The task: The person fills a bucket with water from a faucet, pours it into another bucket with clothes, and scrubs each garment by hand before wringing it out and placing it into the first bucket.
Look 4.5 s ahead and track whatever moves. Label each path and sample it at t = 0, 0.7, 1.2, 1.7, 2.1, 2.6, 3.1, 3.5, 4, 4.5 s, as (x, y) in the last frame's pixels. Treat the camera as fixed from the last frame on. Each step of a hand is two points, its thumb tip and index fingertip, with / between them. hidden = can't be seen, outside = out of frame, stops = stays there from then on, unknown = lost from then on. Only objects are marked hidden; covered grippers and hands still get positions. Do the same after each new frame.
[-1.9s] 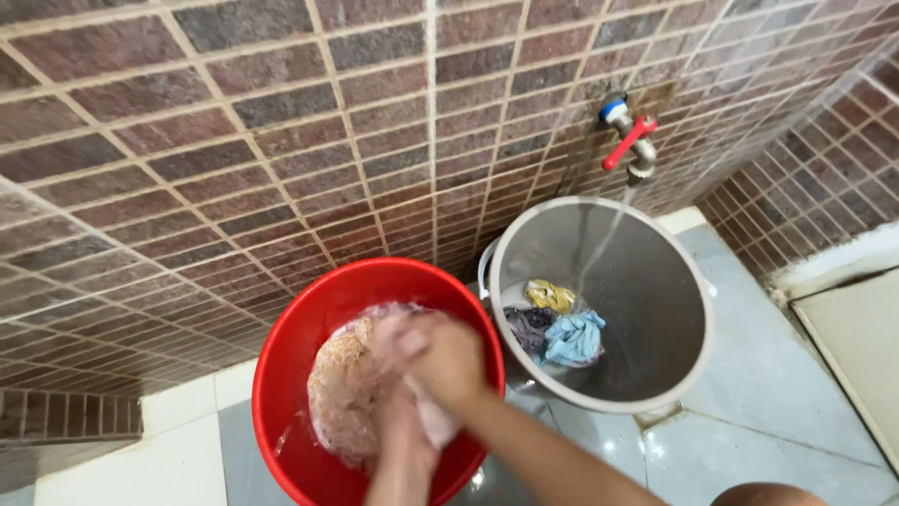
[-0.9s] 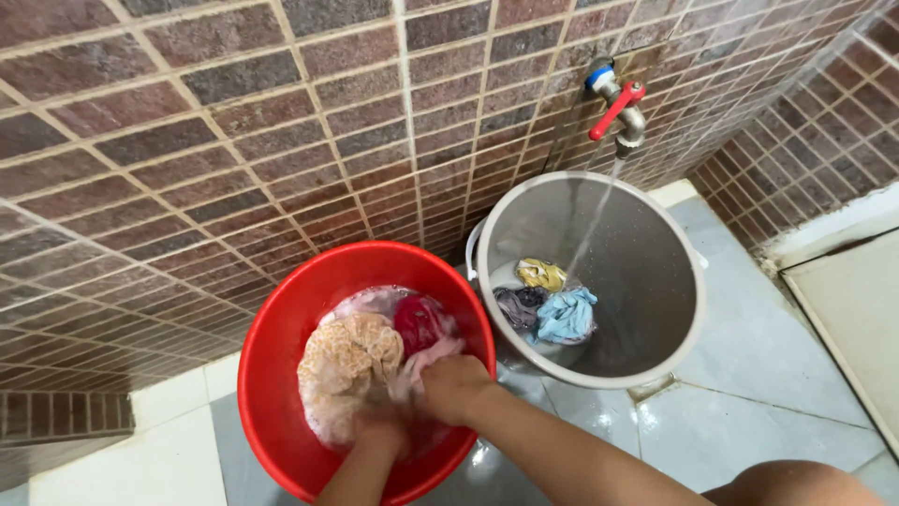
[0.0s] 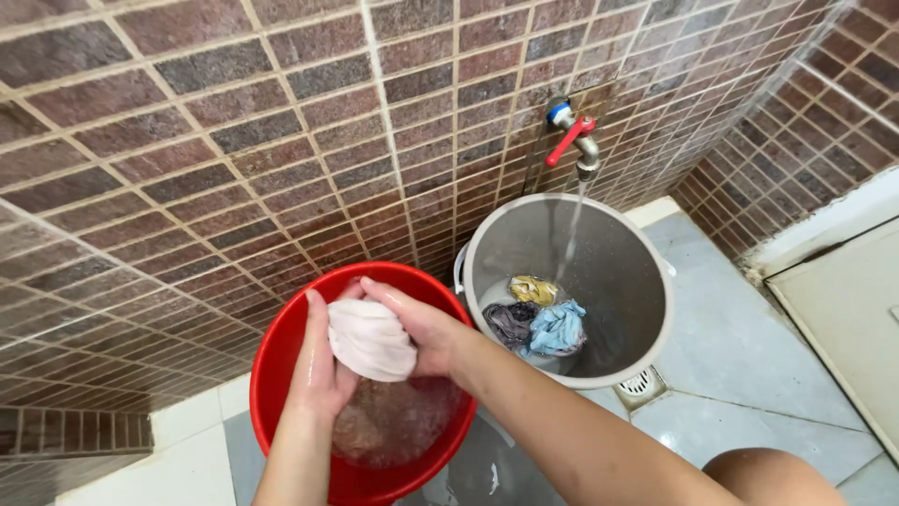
pale pink cloth: (371, 340) (365, 343) (404, 297) (575, 314) stops
lavender cloth: hidden hidden hidden hidden (404, 370) (338, 320) (390, 347) (386, 335) stops
peach cloth: hidden hidden hidden hidden hidden hidden hidden hidden (375, 344) (362, 373)
left hand: (320, 297)/(355, 293) (355, 261)/(365, 295) (362, 279)/(383, 287) (434, 413)/(438, 407) (401, 356)/(408, 366) (252, 290)/(266, 264) (423, 432)/(421, 428) (441, 413)/(437, 409) (375, 308)/(389, 293) (348, 352)/(386, 343)
right hand: (368, 282)/(349, 311) (343, 371)/(338, 357) (428, 330)/(436, 316) (503, 277)/(515, 236) (427, 341)/(414, 319) (385, 327)/(370, 325) (429, 337)/(420, 317) (443, 357)/(438, 349) (394, 394)/(379, 381) (345, 388)/(364, 366)

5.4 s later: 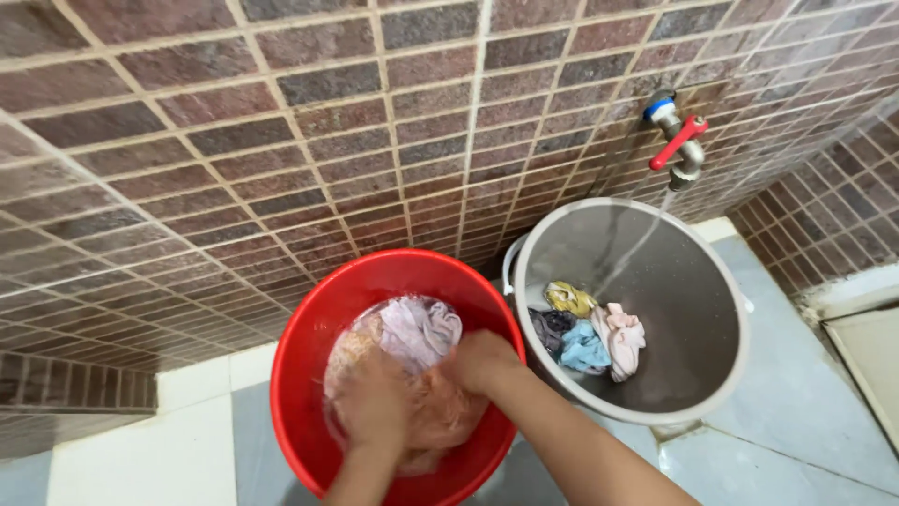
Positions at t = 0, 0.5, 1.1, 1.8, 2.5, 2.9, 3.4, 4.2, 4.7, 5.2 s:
peach cloth: (438, 406) (443, 413) (452, 419) (455, 422) (395, 367) (446, 424) (445, 408) (402, 366) (388, 373) (394, 364)
left hand: (401, 386)/(390, 379) (438, 391)/(454, 397) (430, 368)/(447, 372) (470, 431)/(453, 433) (404, 370)/(406, 364) (411, 368)/(431, 371) (437, 438)/(420, 438) (362, 319)/(364, 321) (372, 322)/(359, 298) (417, 323)/(423, 314)
right hand: (442, 366)/(454, 366) (440, 338)/(444, 352) (397, 359)/(412, 359) (436, 383)/(450, 378) (376, 381)/(395, 366) (427, 342)/(425, 359) (423, 360)/(447, 331) (408, 303)/(387, 327) (375, 314)/(351, 339) (383, 369)/(358, 387)

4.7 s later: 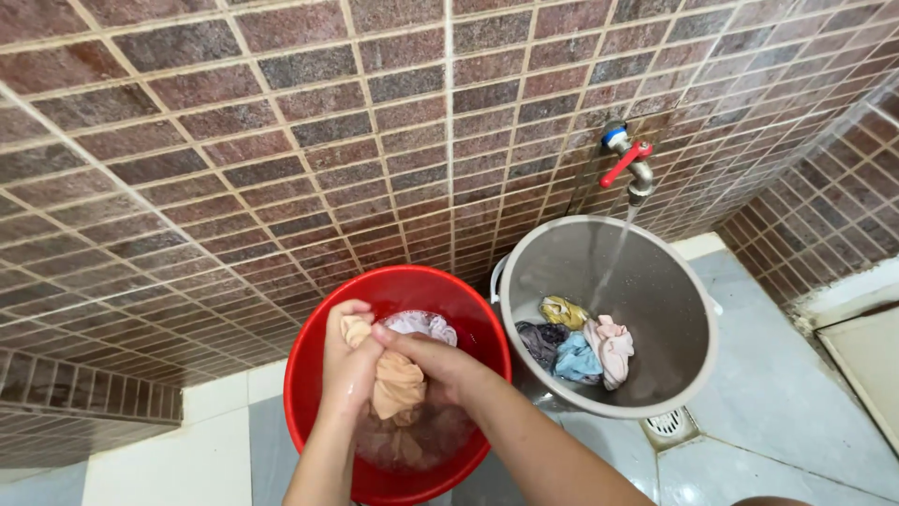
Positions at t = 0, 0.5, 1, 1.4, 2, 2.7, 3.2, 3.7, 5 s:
peach cloth: (393, 379) (398, 370) (398, 396) (546, 290) (589, 318) stops
beige cloth: hidden hidden hidden hidden (444, 422) (437, 405) (442, 383) (460, 407) (400, 391)
left hand: (378, 334)/(367, 313) (415, 331)/(420, 323) (378, 329)/(391, 355) (456, 385)/(459, 386) (460, 387)/(462, 398) (428, 360)/(454, 354) (403, 365)/(405, 363) (459, 431)/(460, 439) (396, 373)/(421, 371)
right hand: (379, 324)/(360, 349) (387, 373)/(366, 391) (388, 413)/(403, 394) (553, 343)/(570, 271) (467, 361)/(469, 350) (434, 355)/(435, 345) (437, 309)/(457, 318) (427, 353)/(434, 352) (384, 343)/(390, 344)

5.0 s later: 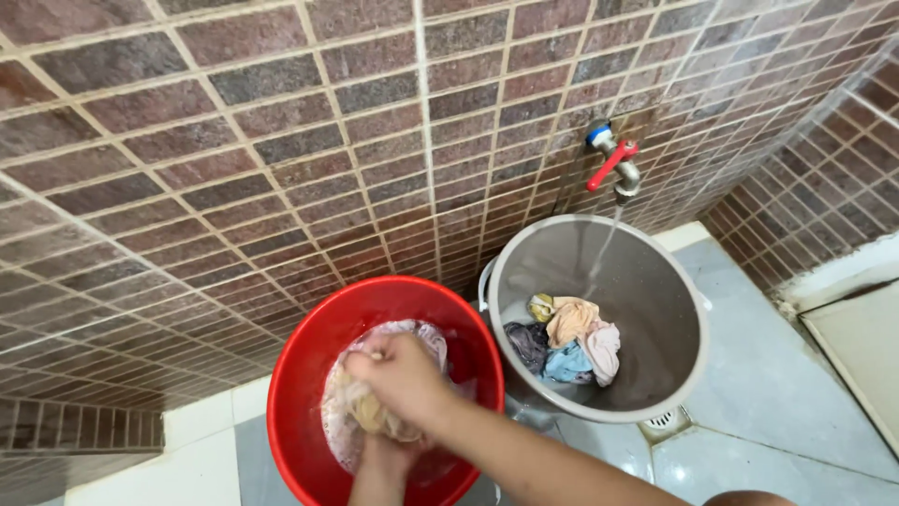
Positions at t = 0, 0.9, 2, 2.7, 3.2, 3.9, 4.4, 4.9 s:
lavender cloth: (413, 337) (413, 337) (413, 337) (413, 337) (413, 337) (413, 337) (436, 338) (396, 343)
beige cloth: (377, 410) (435, 438) (357, 402) (410, 365) (415, 377) (590, 346) stops
left hand: (374, 387)/(400, 382) (425, 396)/(434, 408) (368, 358)/(396, 360) (420, 325)/(427, 323) (394, 303)/(408, 330) (423, 457)/(421, 452) (421, 420)/(428, 413) (333, 333)/(327, 304)
right hand: (356, 361)/(363, 361) (415, 359)/(422, 370) (351, 421)/(363, 398) (399, 416)/(397, 410) (421, 395)/(431, 384) (499, 380)/(505, 337) (464, 396)/(463, 360) (412, 373)/(403, 334)

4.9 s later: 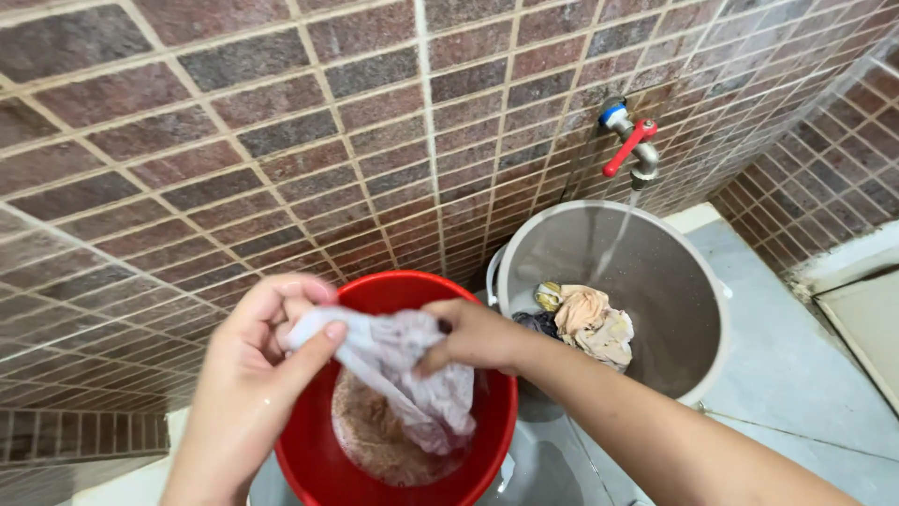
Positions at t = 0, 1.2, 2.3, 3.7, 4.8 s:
lavender cloth: (407, 365) (383, 354) stops
light orange cloth: hidden (397, 374) (410, 383) (445, 419) (435, 408)
left hand: (336, 336)/(329, 305) (335, 364)/(354, 357) (380, 354)/(387, 322) (431, 463)/(427, 447) (401, 353)/(427, 345)
right hand: (421, 374)/(411, 332) (445, 383)/(444, 374) (432, 343)/(415, 373) (432, 394)/(418, 352) (396, 340)/(402, 345)

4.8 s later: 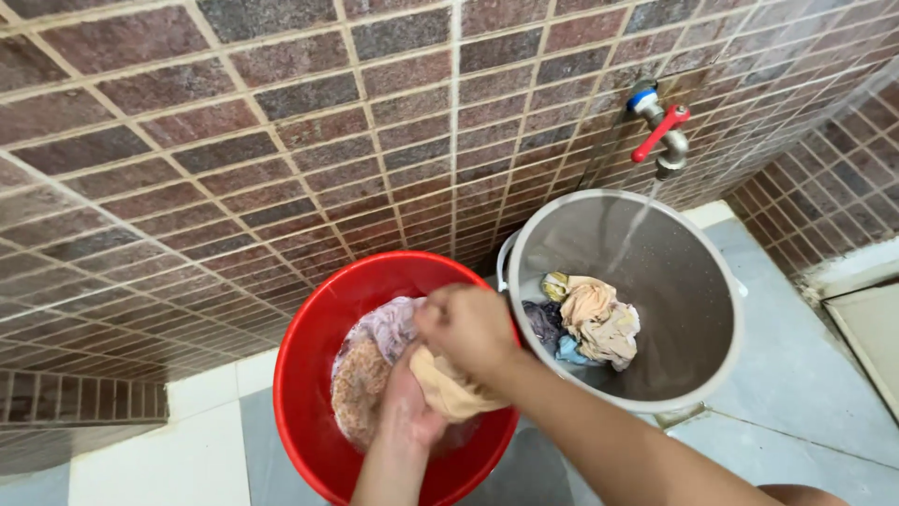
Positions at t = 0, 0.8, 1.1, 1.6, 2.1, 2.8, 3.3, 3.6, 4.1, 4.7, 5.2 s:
light orange cloth: (451, 385) (424, 395) (437, 416) (431, 358) (384, 397) (459, 416) (415, 386) (424, 378) (416, 385) (516, 349) (633, 306)
bright yellow cloth: hidden hidden hidden hidden hidden hidden (433, 445) (433, 445) (433, 445) (435, 415) (437, 390)
left hand: (418, 329)/(444, 322) (451, 443)/(441, 441) (429, 373)/(436, 376) (425, 360)/(440, 358) (420, 360)/(441, 364) (444, 391)/(443, 389) (370, 323)/(384, 315) (425, 314)/(413, 317) (368, 313)/(392, 341) (465, 438)/(456, 439) (457, 403)/(453, 390)
right hand: (417, 314)/(421, 320) (427, 357)/(434, 338) (431, 335)/(431, 354) (411, 347)/(422, 338) (379, 417)/(398, 397) (434, 367)/(434, 380) (384, 316)/(362, 347) (411, 377)/(389, 367) (426, 407)/(433, 386) (547, 319)/(550, 271) (476, 429)/(453, 401)

